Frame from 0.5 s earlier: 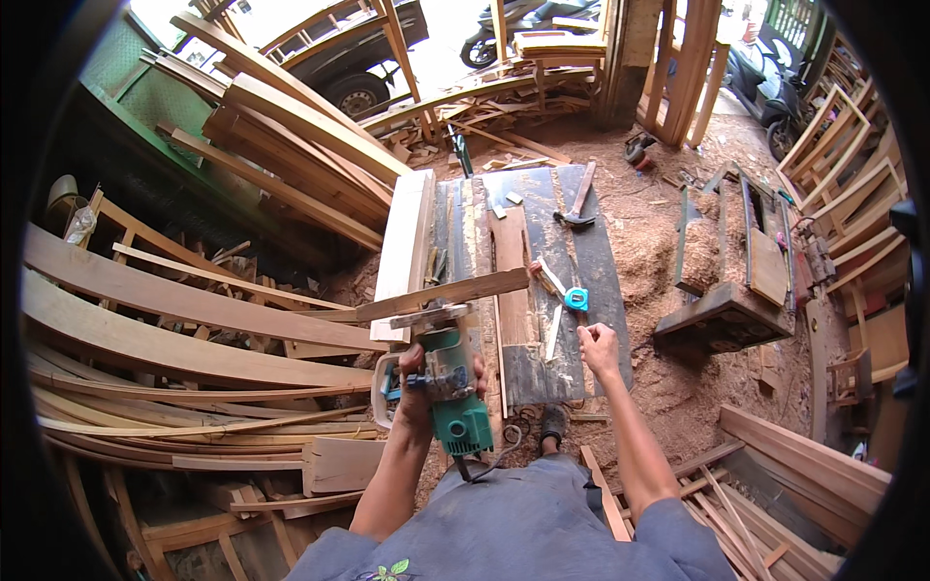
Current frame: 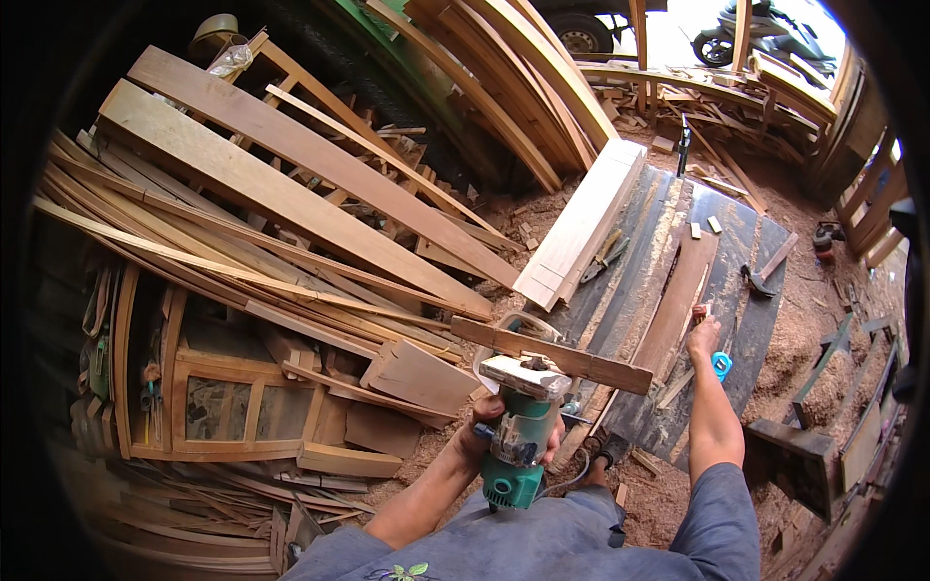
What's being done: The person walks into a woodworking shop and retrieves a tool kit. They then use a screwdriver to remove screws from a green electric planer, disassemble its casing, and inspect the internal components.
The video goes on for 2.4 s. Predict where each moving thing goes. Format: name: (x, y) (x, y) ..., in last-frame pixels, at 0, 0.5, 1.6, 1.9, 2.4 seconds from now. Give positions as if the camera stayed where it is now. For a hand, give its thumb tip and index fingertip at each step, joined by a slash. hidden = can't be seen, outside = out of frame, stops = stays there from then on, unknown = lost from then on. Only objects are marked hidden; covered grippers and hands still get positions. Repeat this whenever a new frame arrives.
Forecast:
green electric trimmer with wooden guide fence: (522, 421) (571, 408) (621, 451) (624, 455) (605, 408)
screwdriver with reddish handle: (697, 318) (715, 415) (605, 548) (609, 550) (659, 540)
left hand: (495, 398)/(562, 403) (542, 371)/(619, 397) (588, 419)/(675, 439) (586, 424)/(679, 441) (610, 351)/(646, 402)
right hand: (696, 323)/(707, 321) (707, 413)/(731, 390) (554, 519)/(595, 483) (556, 524)/(594, 487) (718, 506)/(703, 497)

